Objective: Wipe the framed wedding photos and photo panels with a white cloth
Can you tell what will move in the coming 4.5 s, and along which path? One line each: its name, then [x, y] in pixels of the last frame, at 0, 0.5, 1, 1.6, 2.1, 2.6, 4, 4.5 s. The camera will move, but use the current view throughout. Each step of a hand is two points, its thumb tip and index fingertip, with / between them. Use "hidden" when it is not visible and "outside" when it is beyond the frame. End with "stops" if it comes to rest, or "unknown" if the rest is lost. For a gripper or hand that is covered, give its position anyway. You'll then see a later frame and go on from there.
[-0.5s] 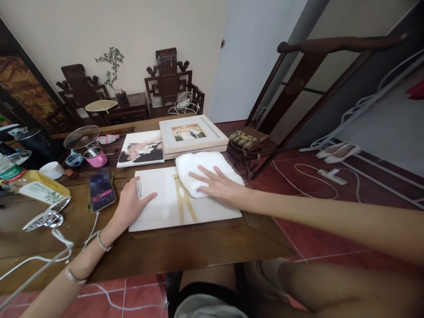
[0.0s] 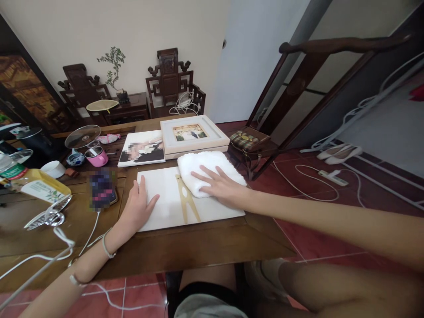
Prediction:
white fluffy cloth: [208, 172] [210, 170] [207, 166] [231, 210] [205, 164] hidden [183, 195] [177, 167]
left hand: [157, 195]/[143, 177] [157, 195]/[158, 180] [156, 192]/[155, 177] stops
right hand: [219, 188]/[199, 192] [225, 186]/[202, 191] [221, 178]/[197, 182] [261, 226]/[231, 242] [221, 178]/[199, 180] unknown

